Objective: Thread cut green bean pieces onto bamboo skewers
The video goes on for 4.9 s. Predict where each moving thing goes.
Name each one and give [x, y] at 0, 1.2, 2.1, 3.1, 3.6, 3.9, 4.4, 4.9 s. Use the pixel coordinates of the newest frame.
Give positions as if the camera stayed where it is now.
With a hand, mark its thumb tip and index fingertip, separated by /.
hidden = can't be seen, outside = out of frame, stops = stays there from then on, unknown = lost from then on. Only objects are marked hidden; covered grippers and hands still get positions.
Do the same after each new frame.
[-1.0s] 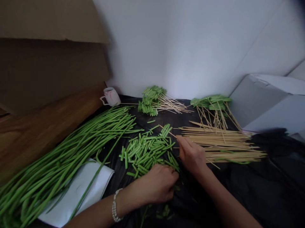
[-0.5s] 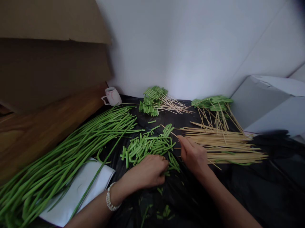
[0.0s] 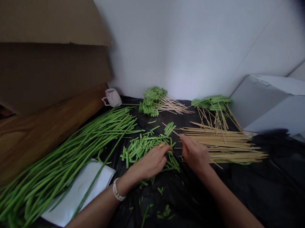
bamboo skewer with green bean pieces: [171, 130] [170, 131] [162, 137] stops
cut green bean piece: hidden [158, 136] [152, 128] [154, 130] [154, 132] [157, 133] hidden hidden
left hand: [165, 157]/[173, 153] [159, 138]/[158, 141] [152, 132]/[151, 132] [153, 133]/[153, 133] [155, 134]/[154, 135] [157, 136]/[156, 136] [151, 134]/[153, 129] [153, 133]/[152, 128]
right hand: [184, 141]/[180, 135] [183, 141]/[178, 135] [177, 148]/[171, 142] stops

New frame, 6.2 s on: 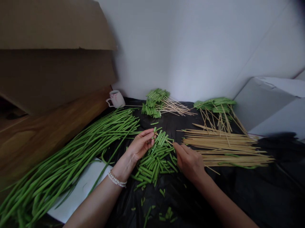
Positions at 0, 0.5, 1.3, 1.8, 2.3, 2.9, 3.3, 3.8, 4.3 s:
left hand: [155, 134]/[154, 130] [155, 135]/[154, 132] [156, 136]/[155, 135] [158, 138]/[157, 136] [156, 150]/[157, 148] [157, 139]/[158, 138] [155, 133]/[153, 133] stops

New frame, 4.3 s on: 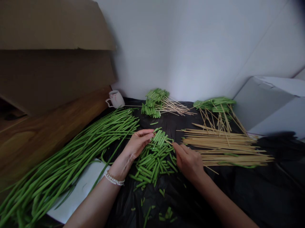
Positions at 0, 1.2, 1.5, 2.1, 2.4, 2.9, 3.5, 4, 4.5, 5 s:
bamboo skewer with green bean pieces: [162, 138] [161, 139] [161, 139] [161, 139] [161, 139] [168, 133] [168, 133] [169, 133] [173, 130] [172, 131]
left hand: [154, 135]/[153, 131] [154, 134]/[153, 130] [155, 136]/[154, 132] [156, 136]/[155, 135] [157, 136]/[156, 136] [152, 133]/[152, 130] [143, 154]/[143, 141] [153, 158]/[158, 148] [160, 137]/[160, 134] [141, 134]/[146, 133]
right hand: [178, 150]/[172, 144] [177, 150]/[171, 145] [177, 150]/[171, 146] [177, 151]/[171, 147] [177, 150]/[171, 146] [181, 145]/[177, 140] [182, 145]/[178, 140] [182, 144]/[178, 140] [185, 141]/[181, 138] [184, 142]/[181, 139]

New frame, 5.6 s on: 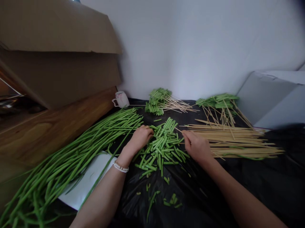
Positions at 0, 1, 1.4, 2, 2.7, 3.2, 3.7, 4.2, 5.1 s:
bamboo skewer with green bean pieces: [172, 126] [165, 130] [164, 130] [164, 130] [163, 131] [162, 129] [161, 130] stops
left hand: [152, 135]/[153, 136] [157, 126]/[156, 125] [158, 127]/[157, 125] [157, 127]/[156, 125] [158, 130]/[156, 128] [165, 133]/[163, 130] [166, 136]/[163, 134] [162, 130]/[162, 130] [164, 134]/[163, 134]
right hand: [185, 135]/[181, 133] [179, 139]/[175, 136] [179, 140]/[174, 137] [180, 140]/[174, 138] [179, 141]/[174, 140] [178, 141]/[172, 138] [176, 143]/[170, 139] [177, 142]/[171, 138] [176, 143]/[170, 141]

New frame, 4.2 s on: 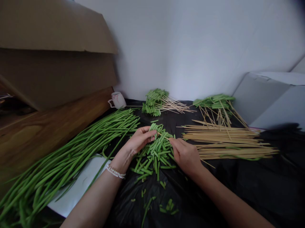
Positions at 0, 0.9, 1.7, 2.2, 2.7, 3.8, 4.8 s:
bamboo skewer with green bean pieces: [158, 132] [157, 133] [159, 134] [163, 134] [164, 136] [165, 131] [166, 130]
left hand: [158, 132]/[158, 132] [160, 136]/[159, 136] [159, 135]/[158, 136] [154, 128]/[156, 128] [156, 130]/[157, 131] [157, 152]/[150, 149] [152, 134]/[153, 130]
right hand: [173, 144]/[168, 140] [172, 145]/[167, 142] [173, 145]/[167, 143] [174, 143]/[168, 141] [174, 144]/[168, 143] [177, 140]/[173, 137] [178, 139]/[174, 136]

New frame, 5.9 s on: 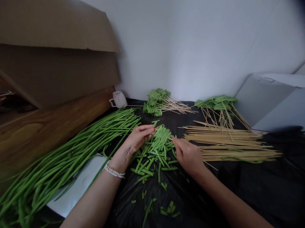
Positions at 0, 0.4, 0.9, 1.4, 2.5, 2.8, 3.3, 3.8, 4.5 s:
left hand: [155, 129]/[155, 127] [155, 128]/[155, 127] [155, 129]/[155, 129] [157, 131]/[157, 131] [147, 132]/[148, 131] [147, 133]/[143, 139] [154, 131]/[154, 132] [148, 140]/[148, 137] [148, 131]/[150, 129]

